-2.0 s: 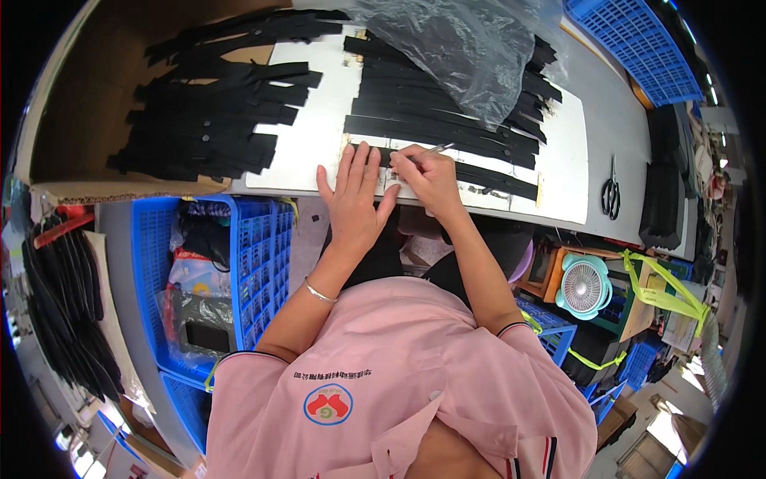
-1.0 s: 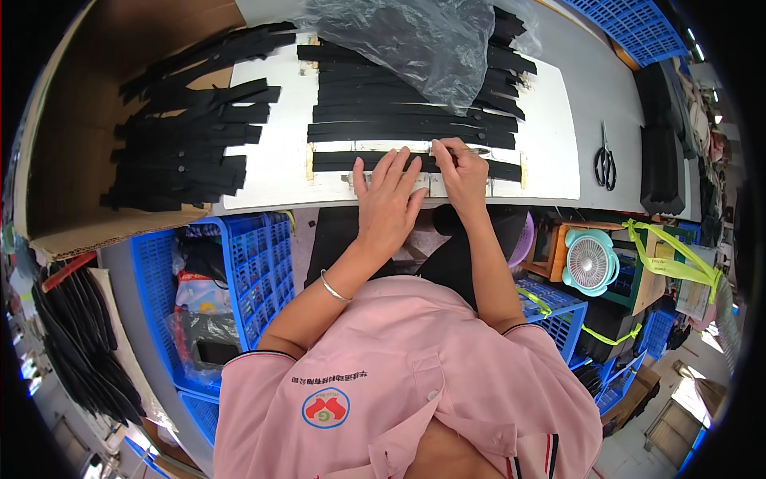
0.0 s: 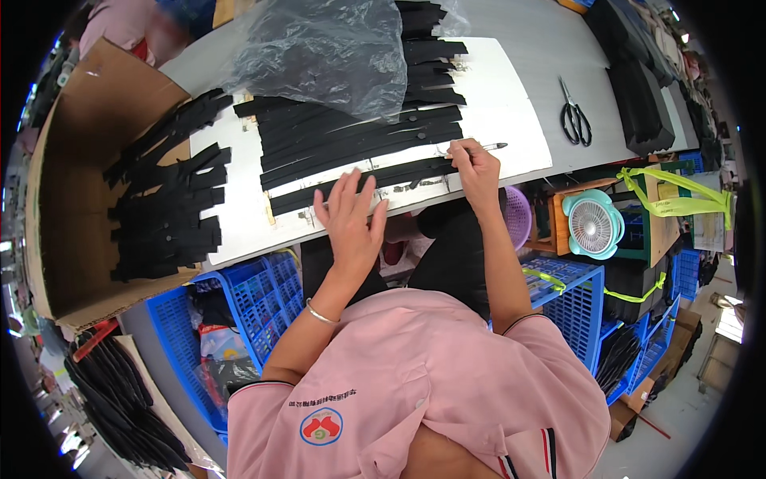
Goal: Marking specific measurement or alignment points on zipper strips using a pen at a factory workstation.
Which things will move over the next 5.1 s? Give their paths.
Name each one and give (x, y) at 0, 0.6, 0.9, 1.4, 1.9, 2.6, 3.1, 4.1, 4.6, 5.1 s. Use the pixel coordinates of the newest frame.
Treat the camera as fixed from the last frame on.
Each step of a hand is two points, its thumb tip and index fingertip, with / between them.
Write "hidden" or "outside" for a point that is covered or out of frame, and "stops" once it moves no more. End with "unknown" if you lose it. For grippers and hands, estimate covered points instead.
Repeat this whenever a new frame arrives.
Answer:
pen: (479, 150) (461, 151) (465, 153) (455, 152) (475, 164) (485, 150) (488, 152) (483, 145) (488, 146) (489, 151)
black zipper strip: (377, 178) (371, 181) (370, 182) (365, 180) (366, 127) (357, 115) stops
pile of black zipper strips: (357, 126) (357, 126) (357, 126) (357, 126) (352, 97) (345, 77) stops
left hand: (382, 204)/(373, 180) (431, 173)/(427, 165) (431, 176)/(427, 167) (429, 175)/(426, 164) (416, 124)/(411, 89) (300, 170)/(286, 153) (186, 202)/(157, 227) (191, 190)/(169, 212) (218, 179)/(186, 188) (219, 220)/(197, 207)
right hand: (452, 144)/(449, 149) (439, 147)/(440, 149) (441, 150)/(440, 153) (438, 158)/(442, 163) (450, 161)/(448, 169) (460, 147)/(456, 152) (465, 148)/(461, 155) (460, 143)/(456, 150) (466, 141)/(462, 150) (463, 147)/(459, 151)

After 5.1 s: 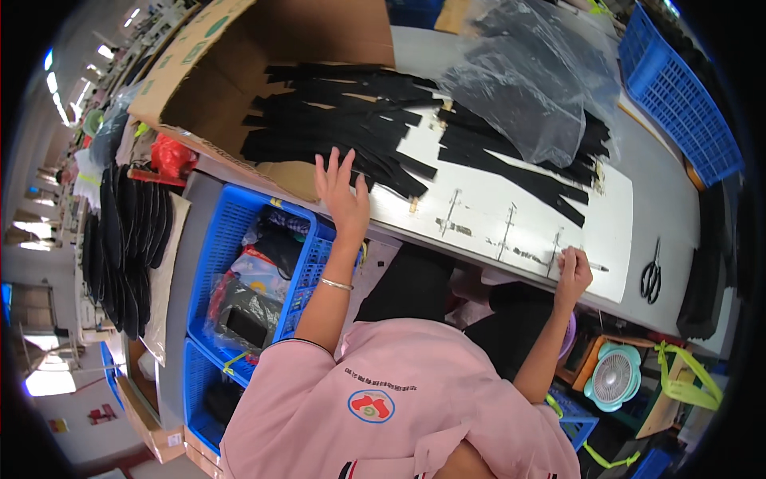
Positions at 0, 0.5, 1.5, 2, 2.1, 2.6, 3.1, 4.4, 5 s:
pen: (584, 263) (582, 262) (555, 296) (566, 293) (566, 289) (484, 211) (480, 213) (532, 235) (525, 235)
black zipper strip: hidden (350, 156) (493, 228) (495, 230) (495, 229) (506, 233) (506, 233) (496, 230) (498, 231)
left hand: (360, 178)/(353, 153) (387, 172)/(391, 157) (485, 255)/(491, 233) (443, 241)/(440, 210) (444, 241)/(440, 211) (450, 243)/(445, 212) (450, 243)/(444, 212) (486, 248)/(490, 225) (493, 236)/(495, 229)
right hand: (569, 250)/(563, 251) (565, 248)/(561, 249) (553, 273)/(565, 257) (564, 270)/(569, 255) (564, 261)/(570, 244) (460, 205)/(461, 204) (456, 206)/(459, 204) (514, 226)/(513, 224) (507, 231)/(506, 239)

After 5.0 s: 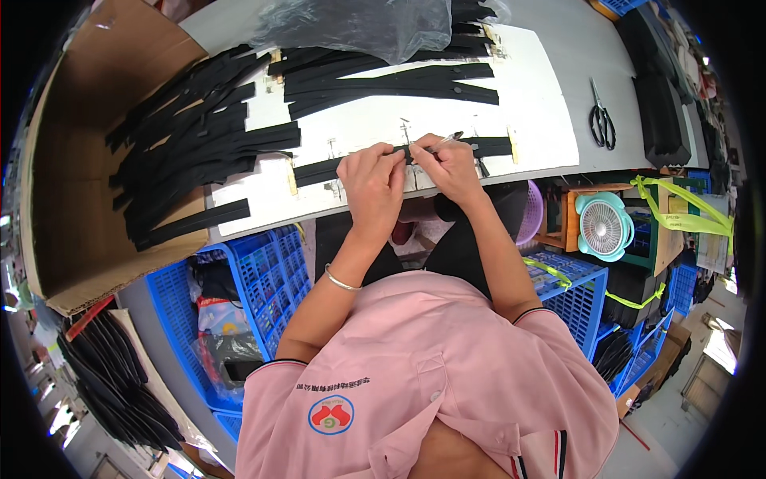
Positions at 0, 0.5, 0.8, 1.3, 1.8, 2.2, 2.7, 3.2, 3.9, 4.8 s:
pen: (438, 144) (517, 140) (519, 133) (509, 135) (493, 135) (504, 139) (489, 145) (525, 151) (524, 144) (511, 187)
black zipper strip: (405, 154) (405, 155) (405, 153) (402, 157) (400, 158) (400, 158) (401, 156) (401, 145) (395, 92) (395, 92)
black zipper strip: hidden hidden hidden hidden hidden hidden hidden hidden (207, 163) (404, 145)
left hand: (401, 164)/(399, 156) (398, 165)/(397, 156) (435, 169)/(430, 150) (465, 162)/(466, 140) (463, 152)/(460, 146) (465, 156)/(461, 145) (464, 157)/(463, 145) (450, 164)/(444, 136) (264, 166)/(264, 149) (398, 179)/(384, 147)
right hand: (415, 150)/(419, 158) (489, 134)/(480, 139) (496, 129)/(488, 132) (485, 129)/(479, 132) (474, 132)/(474, 141) (481, 135)/(475, 142) (473, 145)/(471, 148) (498, 143)/(493, 146) (498, 137)/(492, 139) (502, 161)/(506, 141)

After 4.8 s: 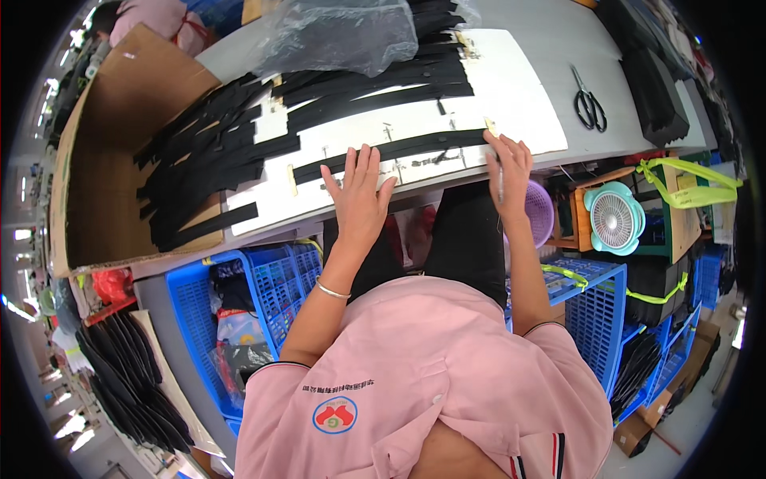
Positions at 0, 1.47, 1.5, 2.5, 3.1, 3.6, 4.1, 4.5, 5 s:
pen: (500, 180) (358, 148) (358, 148) (430, 127) (422, 133) (415, 139) (496, 120) (479, 125) (480, 128)
left hand: (391, 182)/(375, 153) (351, 192)/(329, 170) (352, 192)/(329, 170) (349, 193)/(328, 171) (391, 163)/(390, 154) (391, 163)/(388, 155) (389, 164)/(388, 157) (448, 147)/(447, 140) (449, 148)/(447, 143)
right hand: (488, 156)/(488, 135) (340, 158)/(343, 158) (340, 158)/(342, 157) (406, 134)/(407, 136) (399, 139)/(402, 139) (398, 148)/(401, 150) (471, 120)/(467, 123) (460, 127)/(460, 130) (462, 131)/(461, 133)

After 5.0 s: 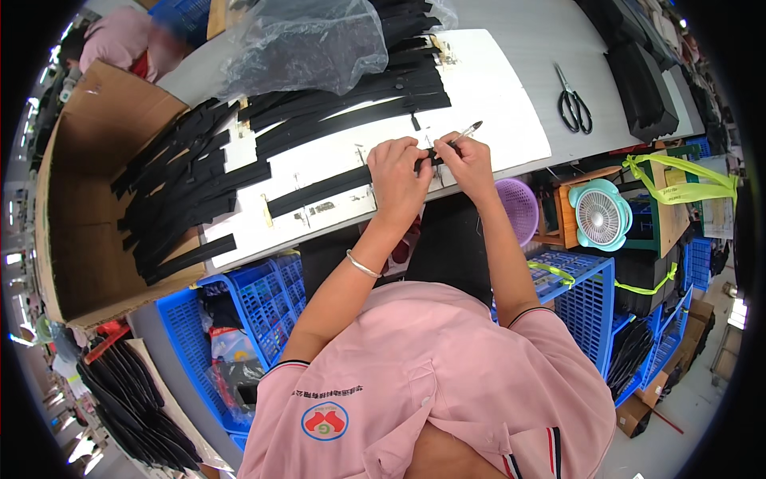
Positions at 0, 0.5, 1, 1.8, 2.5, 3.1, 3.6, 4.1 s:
pen: (457, 138) (469, 139) (444, 143) (437, 208) (478, 181) (333, 163) (332, 167) (349, 174)
black zipper strip: (365, 176) (367, 175) (356, 156) (352, 133) stops
black zipper strip: hidden hidden (193, 203) (321, 183) (361, 174) (370, 171) stops
left hand: (425, 162)/(423, 157) (406, 164)/(401, 151) (246, 178)/(240, 170) (398, 193)/(380, 160) (324, 219)/(293, 197) (329, 217)/(296, 194) unknown
right hand: (438, 142)/(438, 144) (444, 143)/(440, 146) (414, 144)/(430, 122) (420, 188)/(420, 162) (462, 158)/(458, 137) (307, 176)/(312, 177) (312, 181)/(315, 180) (333, 172)/(332, 177)

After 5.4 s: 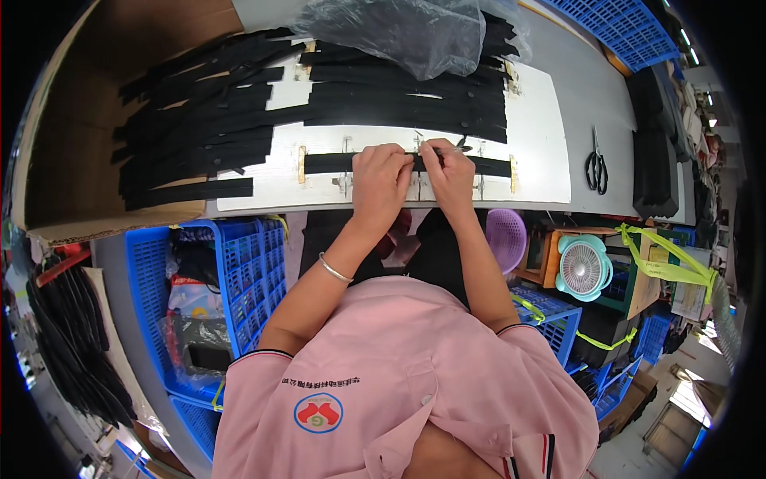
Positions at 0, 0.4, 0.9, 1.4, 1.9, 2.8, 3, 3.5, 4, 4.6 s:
pen: (448, 151) (443, 154) (478, 161) (504, 153) (500, 155) (525, 167) (525, 166) (521, 160) (455, 214) (503, 211)
black zipper strip: (412, 162) (410, 162) (413, 161) (403, 162) (402, 163) (407, 119) (411, 116) stops
black zipper strip: hidden hidden hidden hidden hidden hidden hidden (211, 129) (365, 157) (410, 159)
left hand: (408, 166)/(409, 159) (407, 166)/(408, 158) (406, 166)/(405, 161) (449, 169)/(451, 161) (466, 170)/(467, 162) (456, 141)/(455, 113) (425, 135)/(436, 112) (289, 118)/(288, 115) (437, 189)/(439, 158) (348, 185)/(327, 155)
right hand: (424, 146)/(425, 149) (420, 155)/(422, 158) (448, 158)/(443, 165) (485, 148)/(481, 152) (482, 150)/(480, 155) (502, 157)/(494, 158) (503, 156)/(496, 157) (499, 149)/(491, 152) (450, 187)/(464, 167) (499, 186)/(506, 169)

